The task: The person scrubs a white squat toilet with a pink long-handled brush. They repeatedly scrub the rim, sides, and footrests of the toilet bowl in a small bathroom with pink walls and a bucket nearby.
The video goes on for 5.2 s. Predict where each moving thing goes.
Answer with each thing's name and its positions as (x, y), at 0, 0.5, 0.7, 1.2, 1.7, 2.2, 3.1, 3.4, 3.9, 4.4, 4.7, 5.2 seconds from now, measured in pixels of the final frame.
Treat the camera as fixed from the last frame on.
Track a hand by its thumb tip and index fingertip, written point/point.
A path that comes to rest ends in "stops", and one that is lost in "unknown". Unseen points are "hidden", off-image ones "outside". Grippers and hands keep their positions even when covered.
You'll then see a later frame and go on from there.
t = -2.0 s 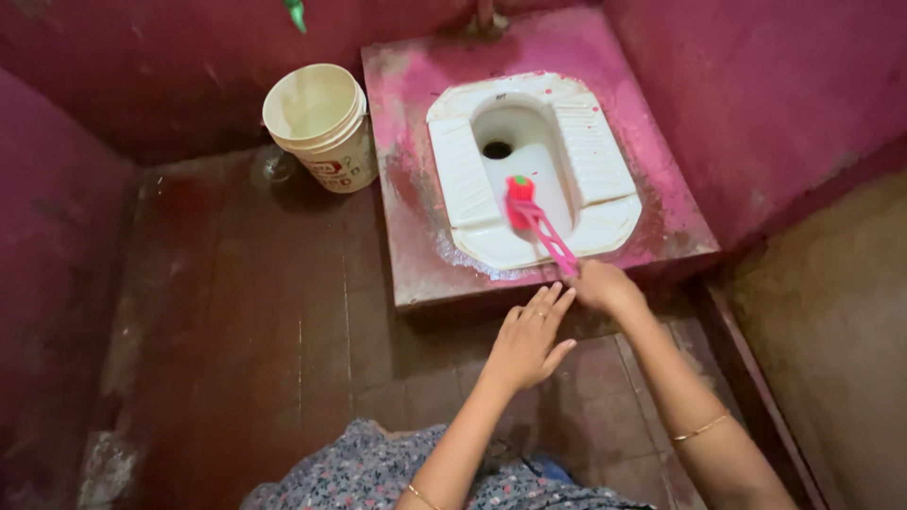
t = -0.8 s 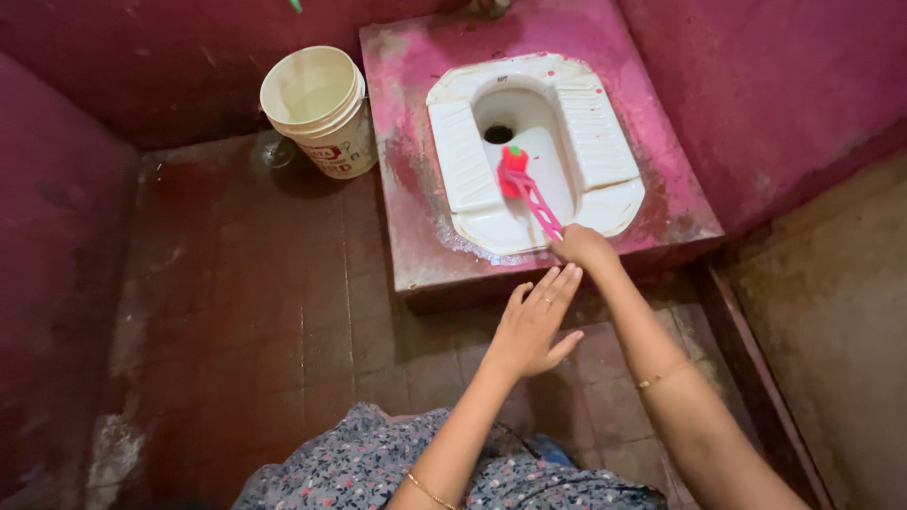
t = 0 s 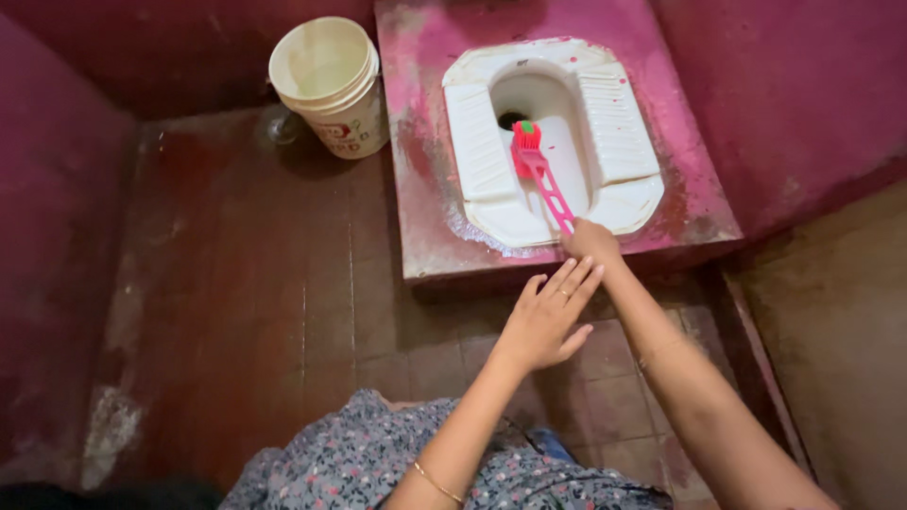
pink long-handled toilet brush: (547, 186) (584, 227) (525, 209) (494, 177) (476, 192) (487, 249) (496, 258) (498, 234) (511, 166) (497, 186) (492, 168) (513, 199)
left hand: (588, 331)/(597, 269) (554, 302)/(549, 250) (526, 292)/(525, 242) (532, 291)/(520, 245) (512, 271)/(514, 241) (562, 334)/(538, 327) (596, 377)/(571, 347) (582, 345)/(569, 313) (543, 288)/(526, 243) (533, 284)/(528, 253) (539, 291)/(513, 250) (569, 313)/(540, 301)
right hand: (564, 237)/(576, 231) (619, 300)/(636, 268) (560, 301)/(574, 258) (519, 260)/(530, 230) (509, 268)/(512, 245) (542, 355)/(553, 361) (570, 381)/(567, 347) (560, 356)/(558, 330) (527, 238)/(540, 209) (533, 284)/(535, 256) (515, 255)/(525, 239) (541, 313)/(552, 263)

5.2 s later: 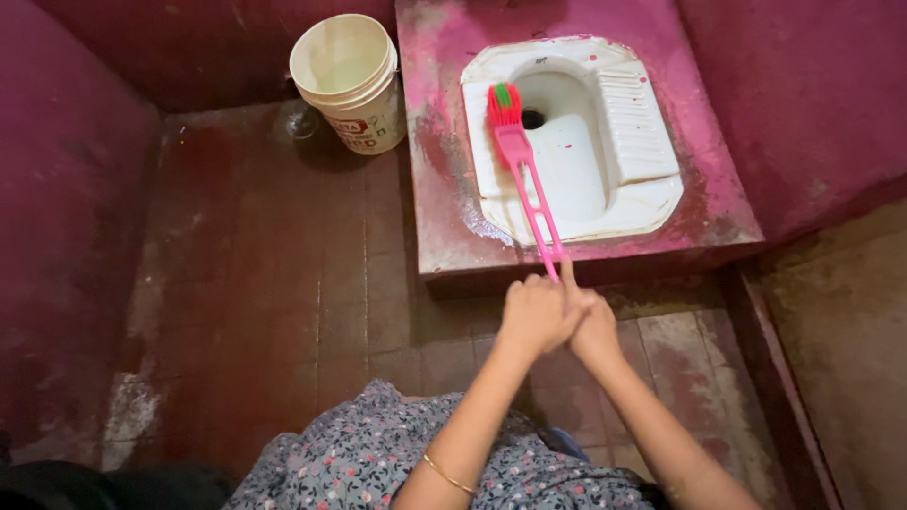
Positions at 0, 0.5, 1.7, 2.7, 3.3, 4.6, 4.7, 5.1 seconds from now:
pink long-handled toilet brush: (531, 193) (530, 206) (524, 209) (500, 172) (529, 236) (633, 252) (625, 246) (600, 239)
left hand: (586, 307)/(555, 296) (565, 302)/(549, 319) (576, 303)/(563, 264) (545, 297)/(523, 245) (568, 304)/(557, 308) (548, 318)/(531, 295) (534, 318)/(521, 293) (505, 307)/(493, 291)
right hand: (556, 307)/(569, 258) (558, 316)/(568, 283) (555, 319)/(564, 287) (514, 270)/(534, 243) (557, 357)/(577, 315) (535, 274)/(546, 291) (527, 273)/(538, 286) (501, 271)/(514, 276)

